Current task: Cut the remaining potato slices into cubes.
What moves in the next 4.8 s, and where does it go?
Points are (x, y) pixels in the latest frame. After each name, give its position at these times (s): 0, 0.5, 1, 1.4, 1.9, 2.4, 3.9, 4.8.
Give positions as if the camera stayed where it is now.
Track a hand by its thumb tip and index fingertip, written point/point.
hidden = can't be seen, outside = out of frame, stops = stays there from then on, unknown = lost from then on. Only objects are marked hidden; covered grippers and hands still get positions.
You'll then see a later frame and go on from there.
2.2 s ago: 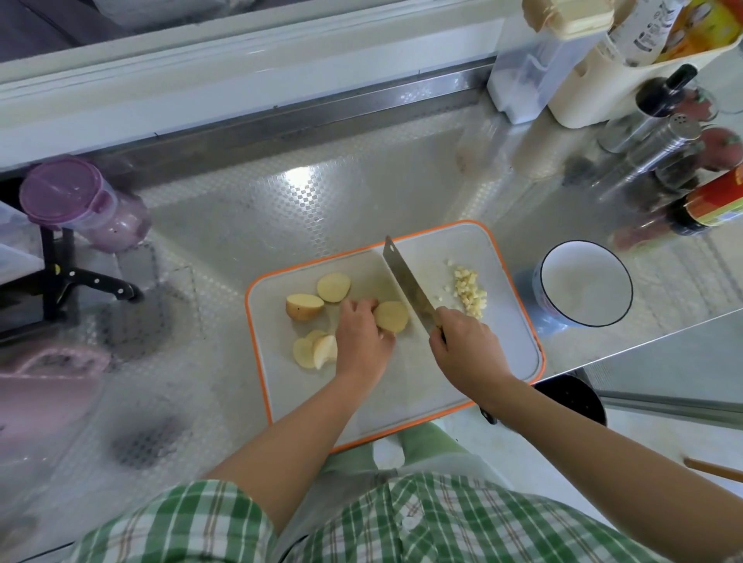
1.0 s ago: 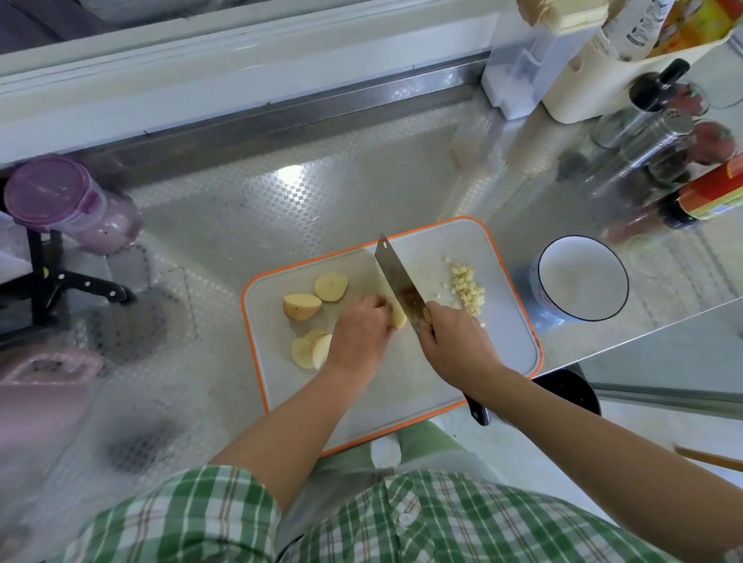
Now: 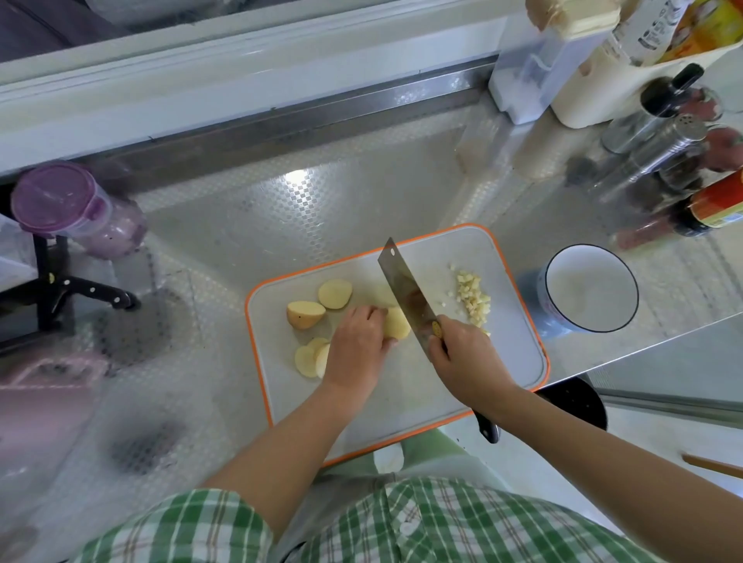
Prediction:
cleaver with black handle: (423, 319) (416, 324) (416, 312) (412, 323) (410, 316) (407, 324) (395, 322) (398, 328)
left hand: (390, 345)/(383, 322) (387, 338)/(384, 329) (393, 342)/(381, 322) (391, 335)/(383, 322) (390, 334)/(383, 315) (391, 331)/(383, 312) (381, 320)/(377, 317) (378, 320)/(375, 323)
right hand: (435, 332)/(442, 348) (429, 343)/(436, 354) (428, 329)/(438, 344) (424, 339)/(430, 353) (420, 332)/(427, 344) (419, 337)/(425, 351) (403, 339)/(409, 344) (406, 339)/(414, 350)

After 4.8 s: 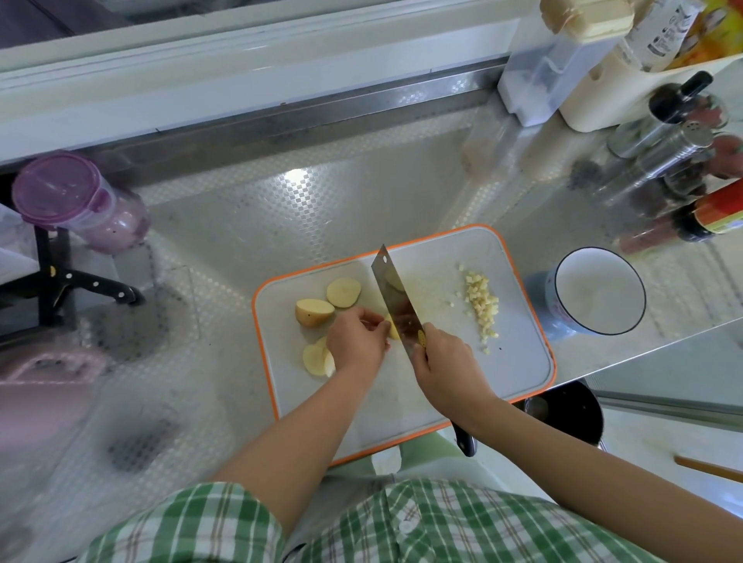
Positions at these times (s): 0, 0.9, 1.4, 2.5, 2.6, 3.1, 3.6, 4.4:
cleaver with black handle: (409, 327) (405, 327) (400, 328) (422, 326) (447, 319) (449, 322) (446, 307) (445, 325)
stack of potato slices: (394, 331) (392, 331) (391, 331) (435, 295) (464, 293) (465, 297) (441, 291) hidden
left hand: (387, 320)/(384, 323) (384, 322)/(384, 328) (383, 321)/(385, 324) (358, 322)/(360, 319) (360, 323)/(363, 319) (369, 323)/(373, 321) (462, 308)/(457, 321) (448, 320)/(454, 317)
right hand: (417, 339)/(424, 350) (413, 341)/(421, 352) (409, 345)/(412, 348) (426, 335)/(430, 345) (452, 328)/(456, 339) (456, 332)/(461, 342) (448, 347)/(460, 327) (456, 311)/(439, 274)

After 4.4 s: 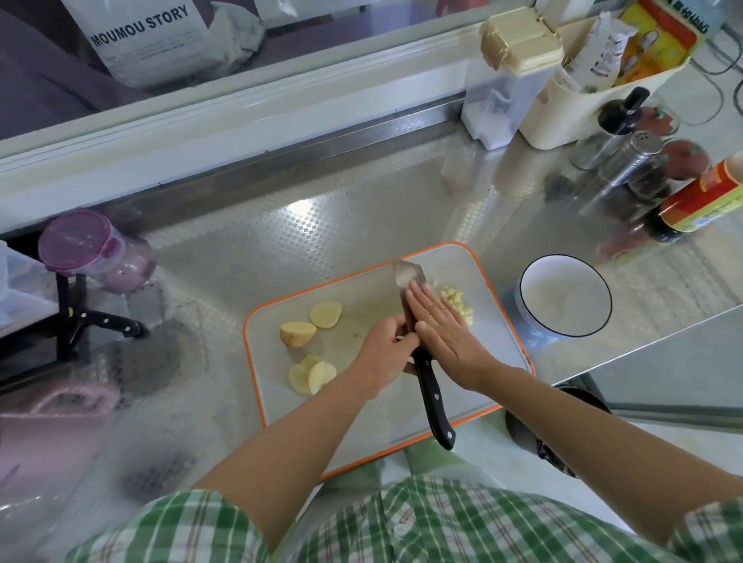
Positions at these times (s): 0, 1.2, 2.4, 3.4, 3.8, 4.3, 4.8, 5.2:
cleaver with black handle: (417, 337) (397, 319) (378, 301) (385, 302) (388, 302) (387, 303) (388, 301) (398, 299)
small potato end slice: (322, 376) hidden (322, 373) (283, 358) hidden hidden hidden (271, 365)
stack of potato slices: (302, 375) (302, 375) (302, 375) (302, 375) (302, 375) (311, 373) (320, 377) (346, 349)
left hand: (418, 332)/(425, 329) (384, 319)/(396, 314) (326, 386)/(310, 358) (282, 360)/(272, 361) (289, 375)/(282, 358) (300, 372)/(298, 373) (306, 368)/(317, 356) (335, 341)/(337, 339)
right hand: (422, 322)/(409, 290) (430, 323)/(422, 289) (395, 330)/(390, 326) (406, 324)/(400, 326) (408, 325)/(404, 327) (408, 326)/(403, 329) (408, 326)/(403, 328) (420, 324)/(414, 326)

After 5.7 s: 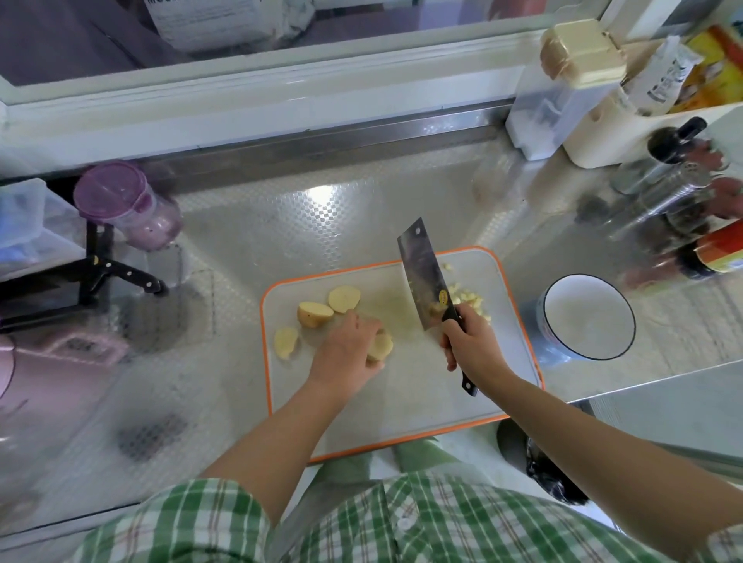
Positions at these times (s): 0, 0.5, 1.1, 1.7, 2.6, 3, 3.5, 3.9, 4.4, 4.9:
cleaver with black handle: (434, 300) (434, 298) (437, 294) (436, 292) (438, 292) (431, 298) (418, 327) (452, 322) (440, 331) (436, 336)
stack of potato slices: (381, 345) (385, 345) (379, 348) (384, 346) (364, 315) (354, 286) (345, 298) (391, 341) (389, 344) (400, 332)
left hand: (380, 361)/(379, 328) (380, 356)/(379, 333) (355, 313)/(350, 289) (382, 341)/(384, 330) (370, 318)/(360, 290) (364, 291)/(350, 278) (361, 307)/(345, 297) (393, 354)/(393, 326) (386, 332)/(394, 330) (387, 338)/(379, 328)
right hand: (450, 330)/(448, 331) (451, 329)/(448, 330) (456, 325)/(453, 325) (454, 322)/(451, 322) (454, 322)/(449, 321) (447, 324)/(445, 328) (429, 349)/(433, 359) (461, 345)/(468, 357) (452, 355)/(458, 361) (443, 364)/(455, 367)

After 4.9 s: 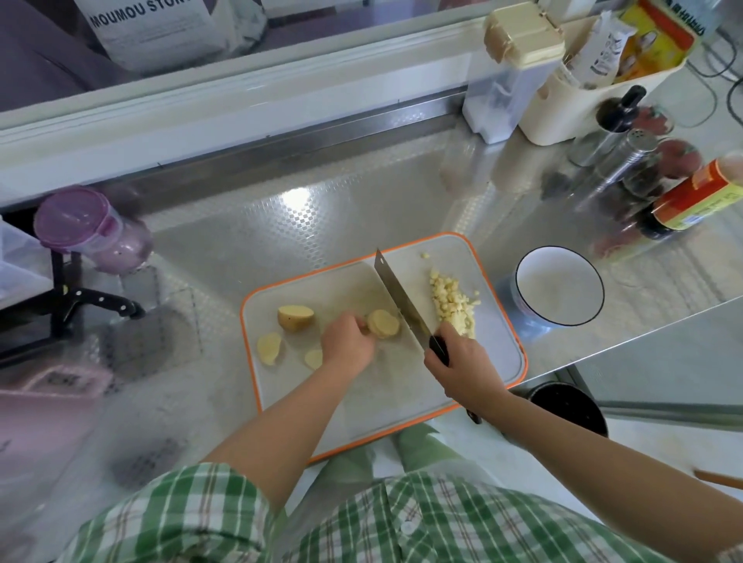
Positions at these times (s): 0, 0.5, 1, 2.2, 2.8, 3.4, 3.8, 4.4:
cleaver with black handle: (417, 323) (417, 334) (462, 300) (468, 287) (461, 293) (412, 309) (400, 315) (414, 312)
left hand: (371, 331)/(362, 323) (375, 325)/(366, 318) (414, 316)/(434, 276) (405, 315)/(413, 299) (414, 294)/(412, 292) (354, 300)/(349, 310) (387, 295)/(395, 323) (398, 294)/(410, 314)
right hand: (426, 349)/(438, 350) (424, 356)/(441, 354) (465, 311)/(470, 314) (471, 297)/(469, 300) (466, 304)/(476, 311) (433, 332)/(432, 322) (425, 342)/(420, 326) (427, 302)/(404, 283)

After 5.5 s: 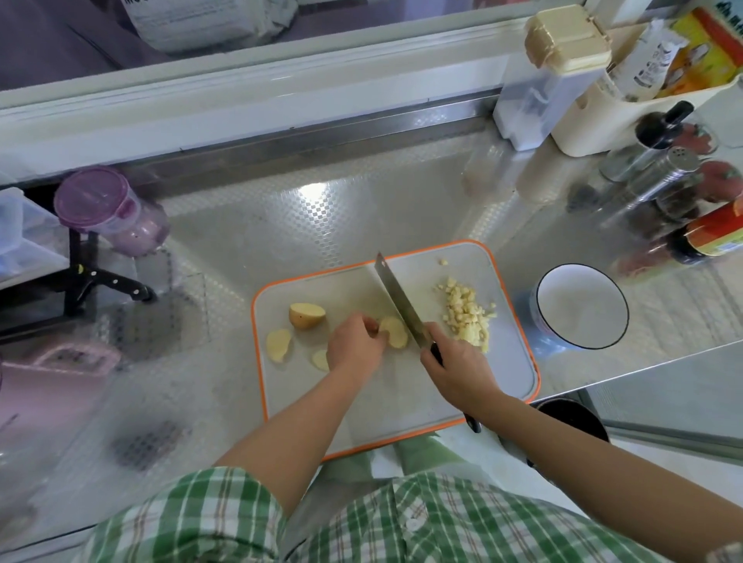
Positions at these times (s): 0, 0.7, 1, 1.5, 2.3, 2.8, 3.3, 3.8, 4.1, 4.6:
cleaver with black handle: (416, 326) (413, 331) (409, 331) (407, 317) (405, 317) (398, 328) (412, 305) (451, 304) (438, 307) (420, 327)
left hand: (388, 331)/(377, 329) (387, 328)/(376, 328) (387, 327)/(375, 327) (386, 330)/(378, 334) (389, 333)/(378, 338) (384, 330)/(376, 335) (384, 323)/(373, 337) (385, 332)/(412, 316) (390, 344)/(392, 313) (383, 344)/(369, 319)
right hand: (426, 347)/(421, 337) (420, 341)/(428, 349) (417, 345)/(427, 355) (415, 333)/(422, 345) (412, 333)/(420, 345) (404, 342)/(410, 348) (416, 320)/(425, 338) (452, 315)/(460, 332) (440, 319)/(455, 337) (427, 338)/(437, 354)

